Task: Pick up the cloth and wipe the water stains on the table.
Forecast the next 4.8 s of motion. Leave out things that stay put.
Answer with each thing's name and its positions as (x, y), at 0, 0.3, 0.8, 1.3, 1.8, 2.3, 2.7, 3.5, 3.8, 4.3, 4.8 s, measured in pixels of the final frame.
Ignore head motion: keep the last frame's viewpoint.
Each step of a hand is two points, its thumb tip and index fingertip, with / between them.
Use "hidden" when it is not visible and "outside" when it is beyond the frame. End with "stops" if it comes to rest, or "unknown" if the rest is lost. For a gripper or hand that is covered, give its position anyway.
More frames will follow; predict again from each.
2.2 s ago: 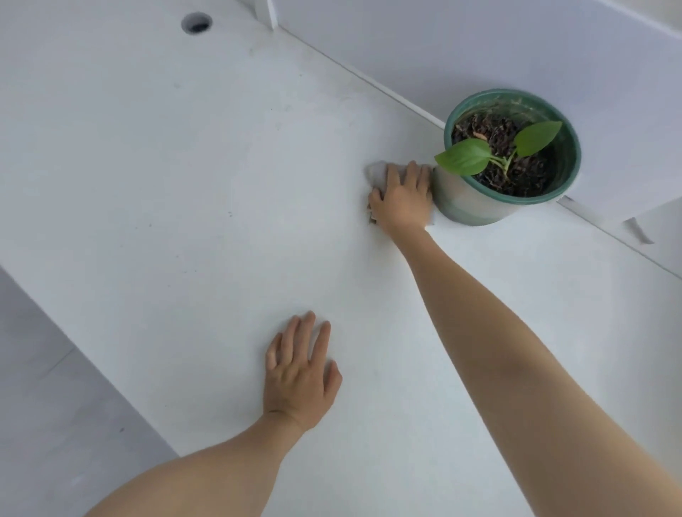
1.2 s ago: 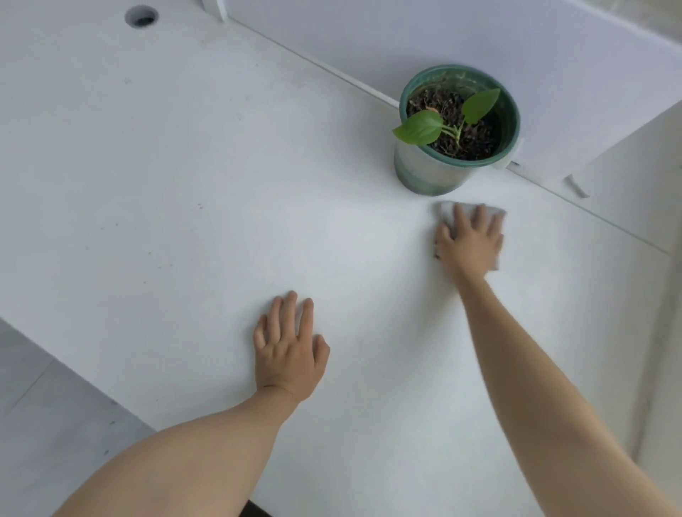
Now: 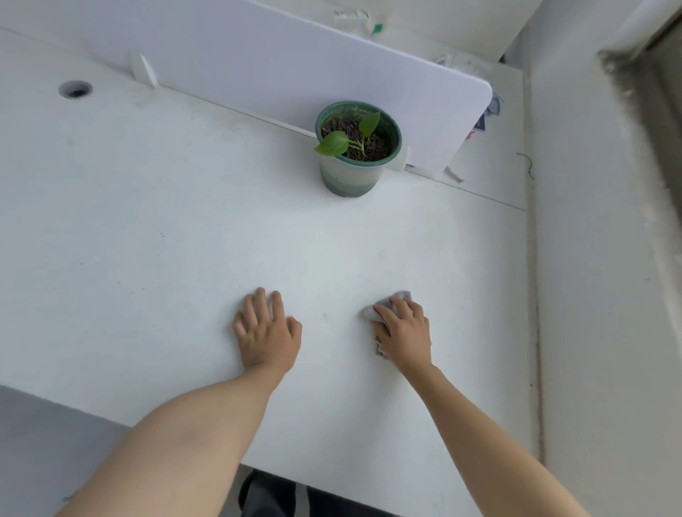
grey cleaning cloth: (390, 318) (401, 377) (372, 461) outside outside outside outside outside outside outside outside
left hand: (287, 324)/(274, 315) (284, 319)/(274, 295) (167, 431)/(183, 413) outside outside outside outside outside outside outside outside
right hand: (382, 330)/(376, 326) (408, 359)/(396, 341) (380, 439)/(369, 413) outside outside outside outside outside outside outside outside

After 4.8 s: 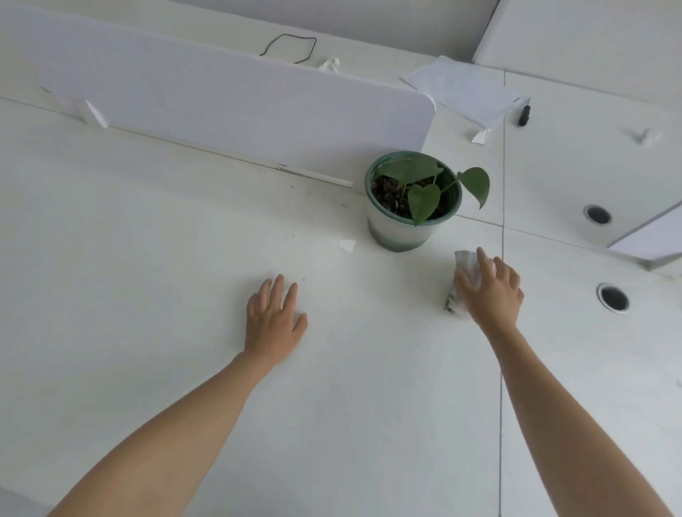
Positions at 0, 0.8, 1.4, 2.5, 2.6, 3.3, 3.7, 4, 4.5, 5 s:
grey cleaning cloth: (466, 281) (342, 245) (396, 289) (352, 270) (387, 287) (405, 462) outside outside outside outside
left hand: (298, 323)/(287, 311) (299, 317)/(289, 291) (299, 317)/(288, 293) (300, 317)/(289, 294) (300, 320)/(291, 301) (279, 311)/(278, 290) (225, 450)/(234, 420) outside outside unknown
right hand: (463, 271)/(479, 250) (326, 227)/(335, 210) (377, 283)/(375, 270) (341, 276)/(352, 258) (376, 290)/(390, 275) (415, 453)/(406, 463) outside outside outside outside

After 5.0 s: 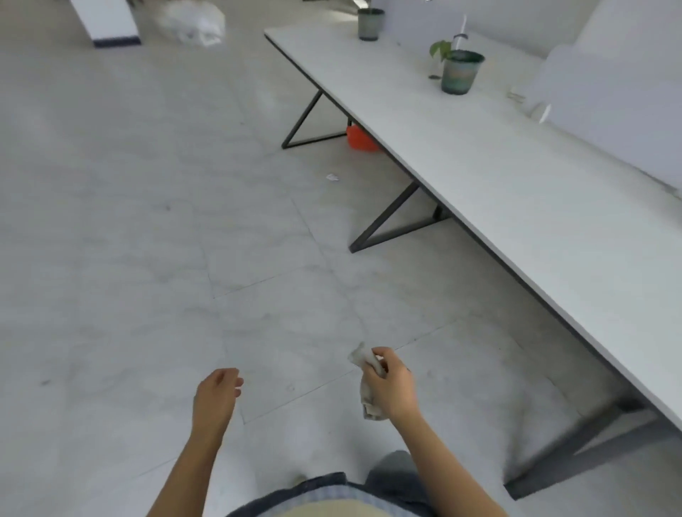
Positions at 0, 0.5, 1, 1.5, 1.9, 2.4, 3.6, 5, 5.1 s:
grey cleaning cloth: (369, 378) (367, 271) (361, 200) (350, 132) (371, 101) (394, 96) (473, 106) (466, 106) (461, 105)
left hand: (233, 372)/(242, 373) (277, 275)/(284, 281) (295, 206)/(301, 206) (308, 129)/(310, 131) (332, 105)/(334, 109) (360, 80)/(364, 84) (383, 92)/(386, 91) stops
right hand: (371, 361)/(367, 356) (367, 257)/(367, 255) (359, 189)/(359, 190) (351, 127)/(350, 124) (373, 97)/(371, 94) (397, 93)/(397, 91) (469, 99)/(482, 104) (461, 103)/(471, 105) (456, 103)/(467, 105)

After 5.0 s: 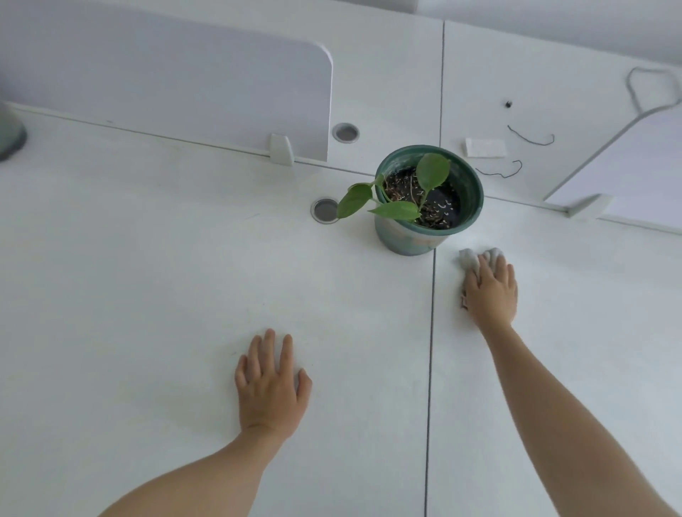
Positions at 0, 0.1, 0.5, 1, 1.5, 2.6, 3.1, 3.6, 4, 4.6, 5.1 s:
grey cleaning cloth: (481, 270) (470, 273) (402, 348) outside outside outside outside outside outside (13, 157) outside
left hand: (296, 371)/(282, 340) (298, 370)/(283, 340) (300, 381)/(288, 364) (282, 396)/(278, 370) outside outside outside outside outside outside outside
right hand: (472, 271)/(477, 253) (460, 276)/(469, 258) (399, 355)/(395, 328) outside outside outside outside outside outside (0, 151)/(29, 133) outside

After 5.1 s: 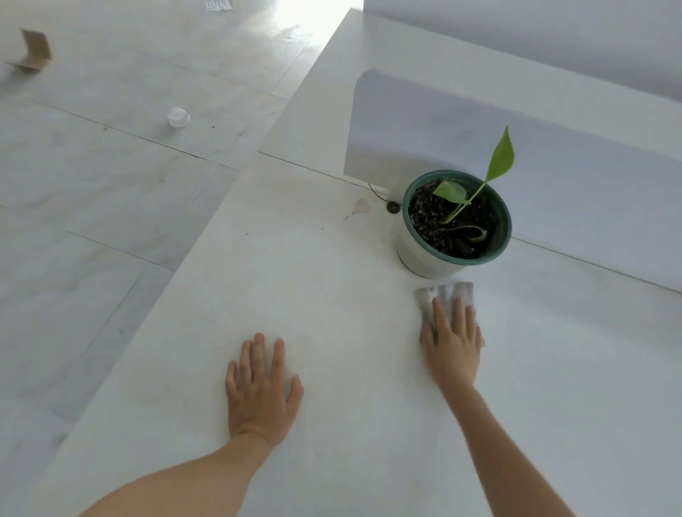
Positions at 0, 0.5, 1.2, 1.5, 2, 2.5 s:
grey cleaning cloth: (447, 308) (359, 235) (482, 325) (443, 355) (419, 400) (317, 276)
left hand: (290, 376)/(273, 341) (291, 378)/(274, 342) (295, 380)/(281, 352) (294, 388)/(282, 370) (294, 374)/(279, 336) (294, 387)/(284, 369)
right hand: (429, 326)/(436, 302) (342, 250)/(350, 224) (465, 339)/(476, 316) (421, 366)/(436, 343) (414, 422)/(414, 397) (315, 277)/(319, 260)

